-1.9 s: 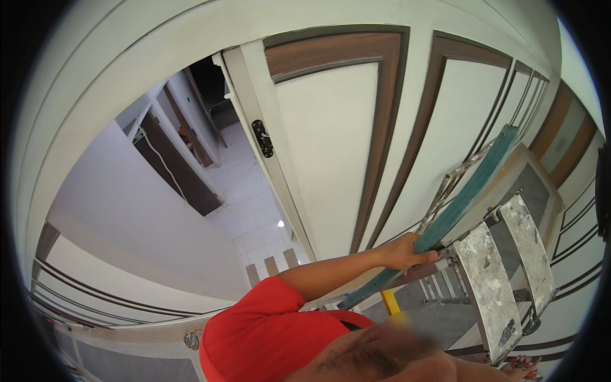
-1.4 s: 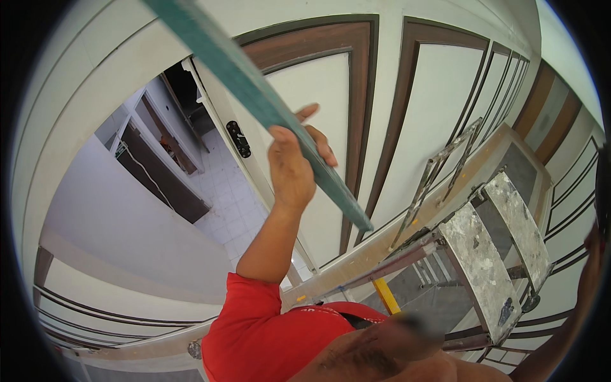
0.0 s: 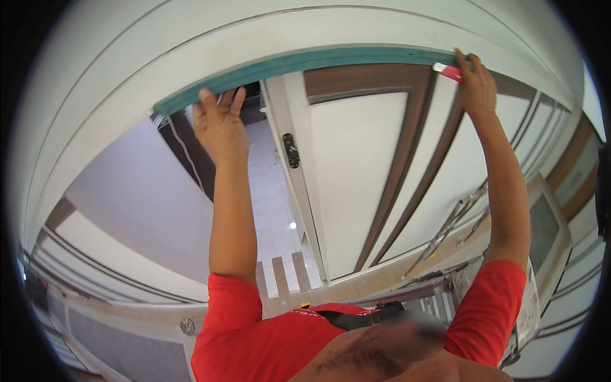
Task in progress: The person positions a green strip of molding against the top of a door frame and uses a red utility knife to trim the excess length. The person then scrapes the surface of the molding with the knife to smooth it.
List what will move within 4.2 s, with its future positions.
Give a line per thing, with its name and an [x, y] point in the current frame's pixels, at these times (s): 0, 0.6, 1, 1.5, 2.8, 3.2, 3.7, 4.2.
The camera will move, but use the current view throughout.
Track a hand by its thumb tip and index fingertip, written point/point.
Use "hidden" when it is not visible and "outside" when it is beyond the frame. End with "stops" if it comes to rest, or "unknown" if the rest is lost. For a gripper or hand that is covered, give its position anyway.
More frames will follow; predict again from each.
long green molding strip: [325, 58] [311, 28] [328, 21] [338, 24] [339, 23] [341, 22] stops
red utility knife: [450, 72] [442, 45] [447, 40] [443, 47] [457, 51] [460, 49] [457, 49] [452, 46]
left hand: [200, 92]/[214, 84] [204, 53]/[219, 63] [217, 48]/[216, 69] [227, 54]/[205, 49] [228, 54]/[215, 46] [228, 56]/[217, 48] [229, 56]/[218, 49] [224, 53]/[208, 43]
right hand: [468, 74]/[458, 49] [454, 51]/[447, 29] [453, 49]/[455, 28] [436, 42]/[449, 34] [435, 40]/[452, 43] [438, 37]/[453, 41] [440, 38]/[454, 40] [436, 37]/[448, 36]

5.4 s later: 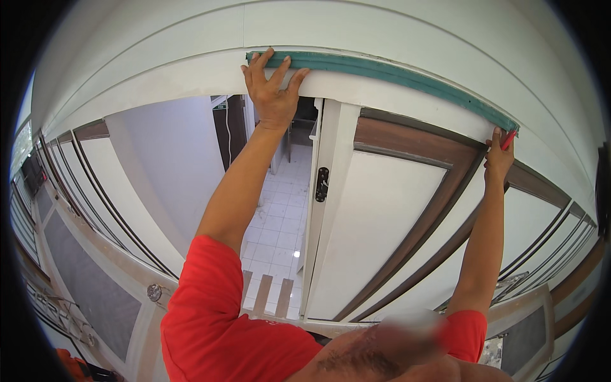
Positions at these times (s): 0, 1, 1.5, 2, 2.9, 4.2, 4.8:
long green molding strip: [396, 75] [403, 78] [407, 79] [416, 79] [413, 79] [398, 77] [399, 77]
red utility knife: [509, 139] [506, 138] [503, 138] [499, 132] [504, 135] [510, 140] [510, 140]
left hand: [306, 72]/[290, 61] [298, 71]/[285, 59] [295, 69]/[283, 58] [292, 65]/[278, 51] [296, 70]/[283, 56] [308, 75]/[295, 64] [308, 75]/[295, 63]

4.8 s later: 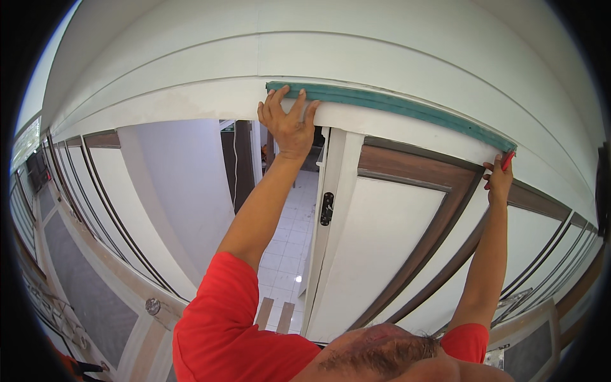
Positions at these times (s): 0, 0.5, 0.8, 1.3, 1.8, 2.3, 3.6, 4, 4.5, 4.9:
left hand: [317, 104]/[305, 93] [317, 103]/[304, 91] [317, 104]/[304, 92] [343, 116]/[324, 92] [350, 115]/[355, 94] [369, 135]/[372, 103] [403, 159]/[405, 115] [406, 156]/[407, 116] unknown

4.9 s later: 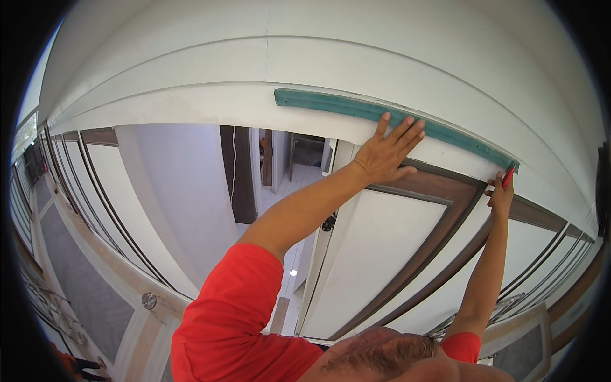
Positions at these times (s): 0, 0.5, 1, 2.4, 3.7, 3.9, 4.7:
red utility knife: [508, 177] [511, 179] [525, 187] [532, 163] [426, 131] [420, 141] [418, 142]
left hand: [414, 171]/[421, 132] [412, 168]/[418, 131] [406, 167]/[412, 127] [410, 169]/[416, 129] [431, 162]/[423, 128] [425, 146]/[418, 120] [421, 144]/[412, 109]
right hand: [500, 171]/[507, 166] [503, 170]/[509, 167] [535, 173]/[527, 169] [517, 158]/[526, 156] [444, 145]/[432, 135] [439, 153]/[425, 142] [428, 155]/[422, 155]

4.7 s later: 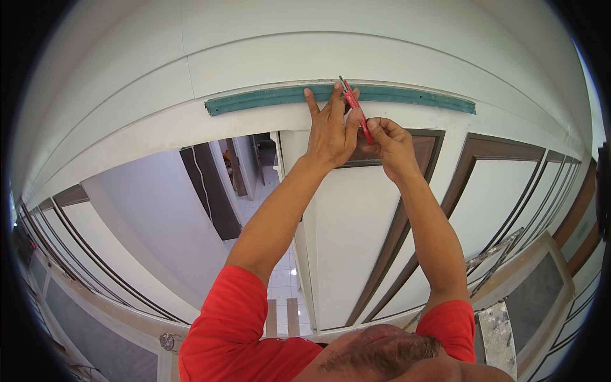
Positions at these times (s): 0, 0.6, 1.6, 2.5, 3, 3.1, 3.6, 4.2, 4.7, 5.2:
long green molding strip: [342, 93] [340, 93] [347, 92] [347, 96] [348, 98] [348, 97] [352, 98] [348, 103] stops
red utility knife: [357, 111] [358, 108] [359, 108] [358, 106] [354, 102] [352, 100] [356, 103] [351, 96] stops
left hand: [358, 112]/[341, 80] [360, 110]/[340, 84] [365, 109]/[340, 81] [364, 109]/[345, 86] [364, 108]/[350, 97] [363, 108]/[350, 98] [367, 109]/[353, 95] [363, 106]/[352, 95] [366, 104]/[353, 87] [365, 104]/[354, 89]
right hand: [371, 120]/[366, 122] [370, 124]/[366, 117] [374, 122]/[367, 111] [374, 113]/[366, 110] [369, 115]/[364, 105] [369, 114]/[363, 104] [372, 108]/[365, 109] [367, 108]/[359, 100] [371, 105]/[365, 102] [369, 104]/[363, 96]

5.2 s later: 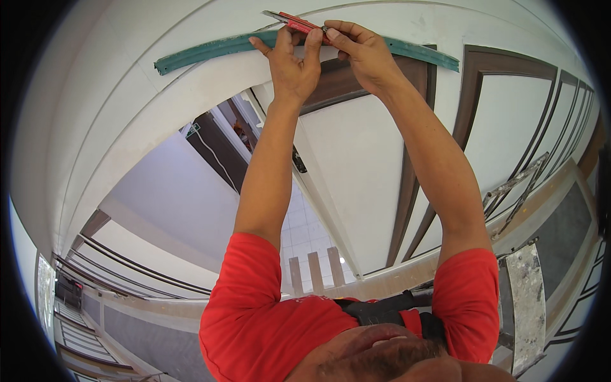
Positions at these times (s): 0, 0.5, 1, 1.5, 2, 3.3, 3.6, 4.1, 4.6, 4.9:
long green molding strip: [305, 39] [305, 39] [305, 41] [308, 42] [313, 42] [321, 41] [321, 43] [319, 45] [317, 47] [311, 47]

